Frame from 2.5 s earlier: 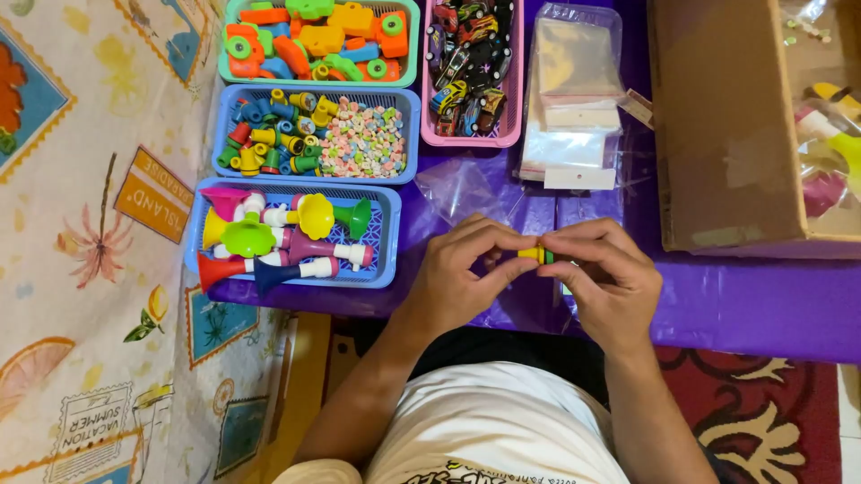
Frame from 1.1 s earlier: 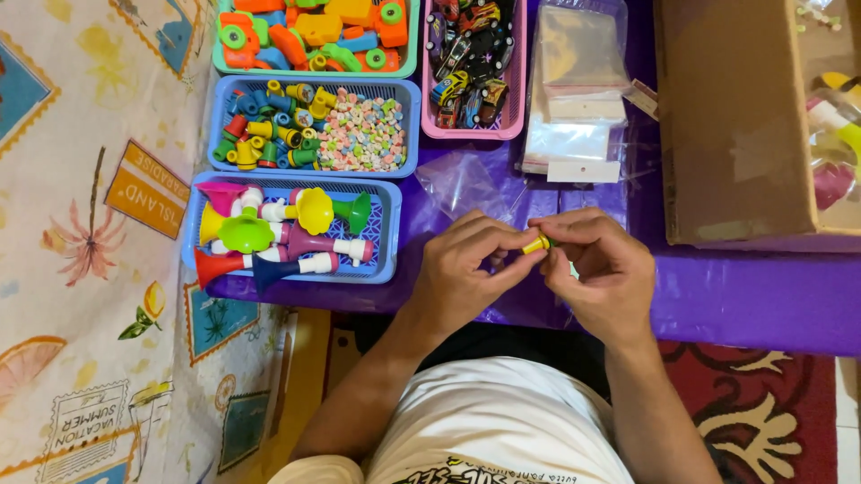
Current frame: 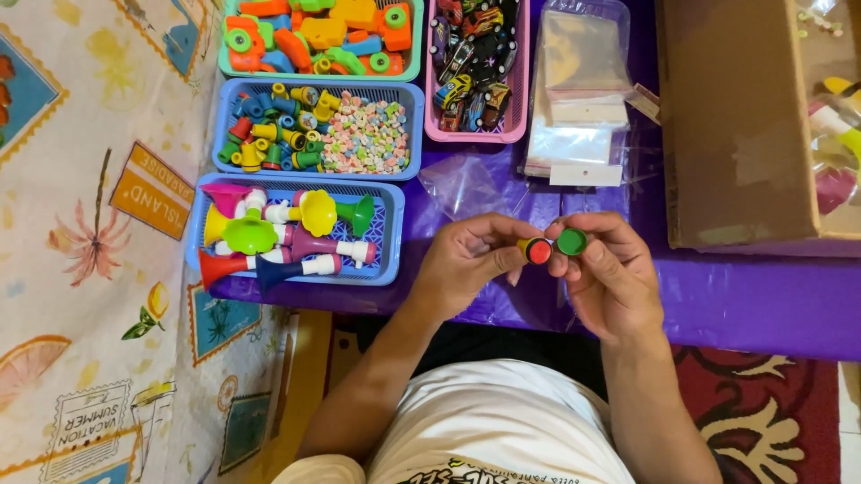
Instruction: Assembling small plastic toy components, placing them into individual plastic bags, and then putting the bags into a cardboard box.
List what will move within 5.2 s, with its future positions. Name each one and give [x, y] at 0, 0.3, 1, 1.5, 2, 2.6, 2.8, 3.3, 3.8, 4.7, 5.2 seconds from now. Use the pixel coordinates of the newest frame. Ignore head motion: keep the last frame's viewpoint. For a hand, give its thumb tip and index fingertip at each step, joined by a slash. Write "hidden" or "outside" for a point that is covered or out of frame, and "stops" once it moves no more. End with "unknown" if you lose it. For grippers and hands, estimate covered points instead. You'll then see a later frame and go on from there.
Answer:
yellow toy stamp: [535, 250] [537, 251] [515, 241] [496, 233] [517, 244] [550, 248] [574, 247] [635, 242] [596, 242] [636, 243] [586, 251]
green stamp cap: [570, 242] [573, 245] [569, 219] [548, 238] [528, 255] stops
left hand: [527, 255]/[534, 231] [528, 255]/[537, 232] [508, 242]/[521, 225] [487, 232]/[503, 215] [508, 247]/[519, 223] [543, 255]/[541, 213] [547, 255]/[544, 218] [588, 279]/[588, 234] [575, 281]/[572, 239] stops
right hand: [592, 245]/[574, 218] [592, 250]/[578, 220] [582, 224]/[573, 206] [525, 255]/[515, 245] [532, 241]/[530, 216] [550, 256]/[561, 226] [567, 258]/[578, 227] [632, 250]/[649, 222] [596, 244]/[597, 231] [646, 245]/[630, 227] [589, 253]/[587, 251]

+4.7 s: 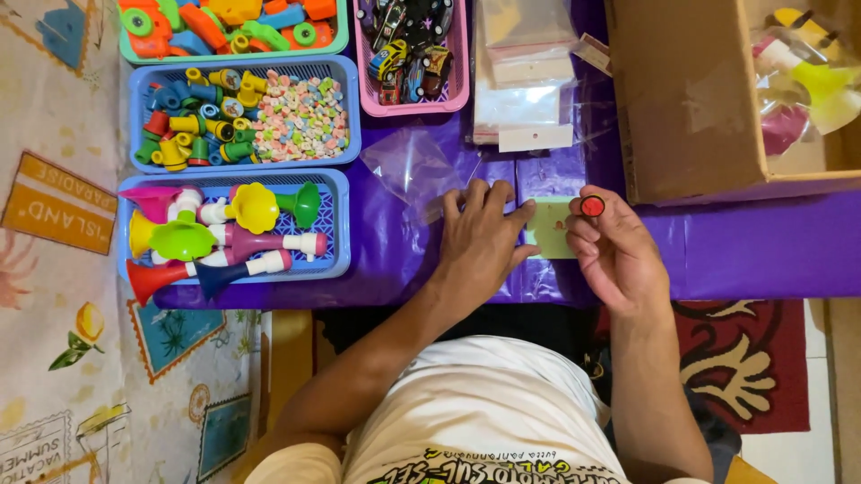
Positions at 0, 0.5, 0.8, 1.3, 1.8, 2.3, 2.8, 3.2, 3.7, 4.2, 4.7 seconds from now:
yellow toy stamp: [592, 206] [543, 219] [549, 217] [598, 200] [595, 206] [502, 225] [471, 216] [470, 219] [484, 225] [495, 228] [499, 229]
green stamp cap: [475, 233] [475, 233] [475, 233] [475, 233] [475, 233] [475, 233] [487, 227] [496, 223] [502, 226] [510, 231] [504, 234]
left hand: [535, 251]/[530, 209] [532, 251]/[529, 210] [536, 252]/[532, 209] [537, 250]/[531, 208] [548, 232]/[544, 202] [509, 243]/[504, 204] [483, 226]/[476, 195] [482, 229]/[477, 192] [495, 234]/[486, 209] [504, 233]/[502, 210] [501, 234]/[500, 217]
right hand: [601, 207]/[585, 190] [546, 221]/[544, 220] [549, 219]/[552, 211] [606, 204]/[588, 187] [600, 212]/[589, 189] [516, 220]/[507, 214] [477, 242]/[488, 217] [500, 232]/[496, 207] [502, 234]/[504, 205] [510, 235]/[514, 215] [502, 235]/[502, 221]

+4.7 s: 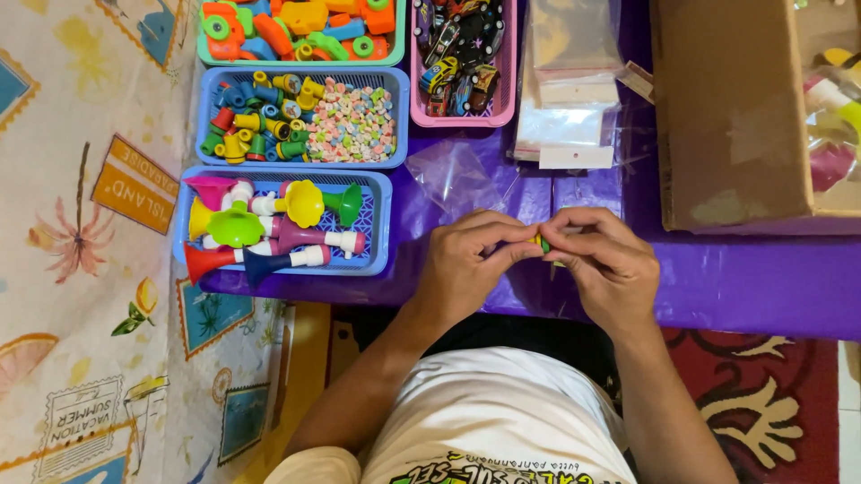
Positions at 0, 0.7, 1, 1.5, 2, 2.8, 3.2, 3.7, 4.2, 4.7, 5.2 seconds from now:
yellow toy stamp: [538, 241] [474, 245] stops
yellow toy stamp: hidden hidden hidden hidden hidden [310, 104] [433, 155] [496, 235] [510, 256] [501, 263] [505, 274]
green stamp cap: hidden hidden hidden hidden hidden [308, 101] [433, 142] [510, 234] [522, 254] [515, 263] [520, 273]
left hand: [539, 246]/[540, 229] [473, 248]/[485, 226] [473, 254]/[480, 210] [343, 168]/[330, 145] [282, 158]/[285, 140] [269, 167]/[271, 128] [414, 188]/[403, 130] [509, 247]/[510, 217] [512, 264]/[513, 252] [507, 268]/[497, 260] [513, 282]/[503, 272]
right hand: [540, 247]/[542, 233] [536, 241]/[522, 229] [522, 246]/[508, 234] [504, 249]/[492, 245] [370, 160]/[353, 154] [321, 100]/[312, 106] [443, 142]/[421, 168] [527, 241]/[519, 216] [517, 261]/[524, 241] [516, 268]/[519, 248] [519, 280]/[524, 262]

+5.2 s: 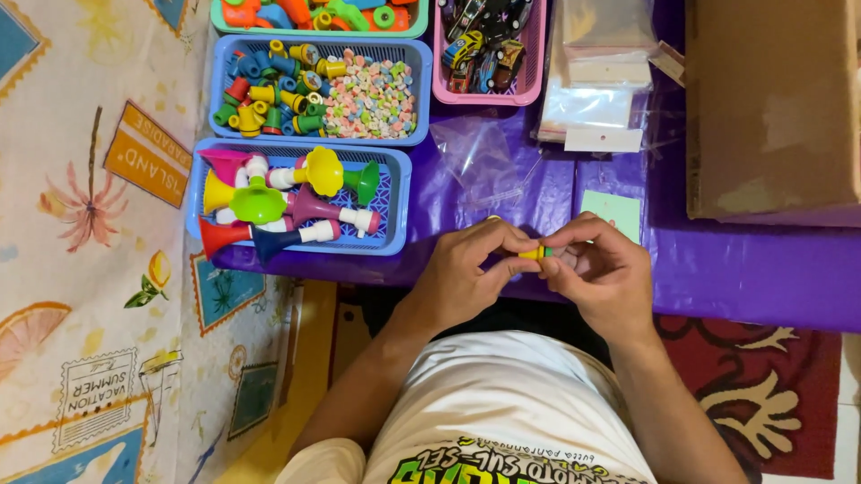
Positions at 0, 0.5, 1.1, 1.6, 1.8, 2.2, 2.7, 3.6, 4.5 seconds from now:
yellow toy stamp: [531, 253] [534, 244] [534, 244] [526, 241] [519, 235] [521, 247] [482, 223] [495, 237] [569, 252]
green stamp cap: [548, 251] [545, 246] [550, 241] [553, 238] [568, 233] [571, 233] [530, 242] hidden hidden
left hand: [541, 260]/[531, 249] [533, 249]/[530, 248] [536, 246]/[532, 243] [532, 248]/[522, 232] [510, 241]/[526, 220] [510, 250]/[529, 229] [478, 233]/[482, 207] [496, 248]/[492, 227] [563, 254]/[519, 243]
right hand: [544, 259]/[550, 241] [541, 259]/[545, 233] [539, 242]/[540, 229] [567, 232]/[560, 219] [588, 228]/[569, 215] [586, 234]/[573, 211] [525, 249]/[529, 233] [507, 247]/[516, 243] [565, 264]/[576, 225]

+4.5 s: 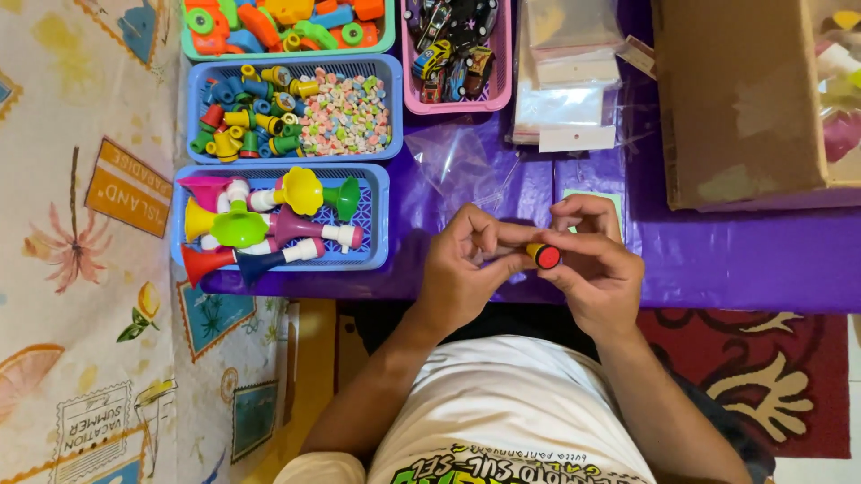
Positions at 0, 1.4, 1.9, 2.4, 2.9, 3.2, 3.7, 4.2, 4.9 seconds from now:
yellow toy stamp: [543, 255] [586, 211] [627, 202] [582, 210] [600, 208] [585, 211] [654, 196] [644, 209] [634, 215]
left hand: [539, 258]/[494, 250] [551, 266]/[573, 253] [548, 267]/[572, 255] [550, 267]/[572, 254] [549, 269]/[573, 255] [549, 269]/[572, 258] [550, 266]/[573, 253] [553, 267]/[575, 253] [570, 267]/[579, 256]
right hand: [541, 267]/[550, 228] [591, 215]/[589, 197] [641, 201]/[630, 185] [585, 210]/[585, 195] [601, 208]/[605, 191] [581, 208]/[584, 199] [661, 193]/[634, 191] [651, 207]/[625, 192] [638, 223]/[629, 198]

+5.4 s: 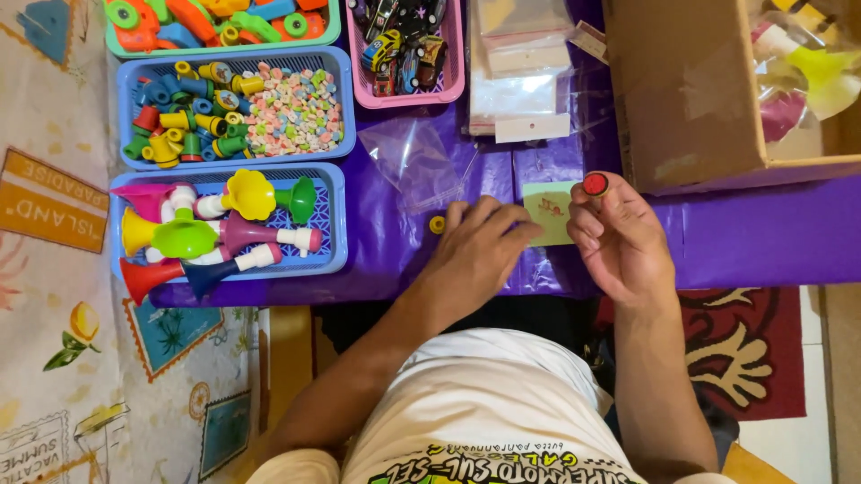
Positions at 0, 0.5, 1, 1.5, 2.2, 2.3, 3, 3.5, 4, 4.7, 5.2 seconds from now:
yellow toy stamp: [595, 184] [522, 207] [533, 212] [530, 230] [517, 233] [513, 234] [509, 244] [520, 245] [508, 256] [506, 236] [522, 232]
green stamp cap: [455, 236] [455, 236] [455, 235] [487, 232] [488, 236] [489, 233] [496, 243] [508, 244] [497, 260] [509, 257] [524, 253]
left hand: [522, 244]/[534, 235] [462, 246]/[450, 202] [464, 245]/[455, 228] [494, 245]/[495, 213] [502, 250]/[497, 212] [504, 250]/[502, 210] [505, 260]/[500, 222] [517, 263]/[515, 221] [502, 263]/[500, 233] [508, 260]/[500, 244] [510, 245]/[513, 242]
right hand: [610, 193]/[591, 180] [530, 217]/[525, 199] [536, 222]/[531, 203] [544, 241]/[532, 219] [522, 242]/[525, 219] [519, 243]/[522, 220] [509, 250]/[514, 228] [515, 253]/[522, 235] [520, 248]/[520, 235] [513, 259]/[527, 242] [530, 253]/[540, 240]

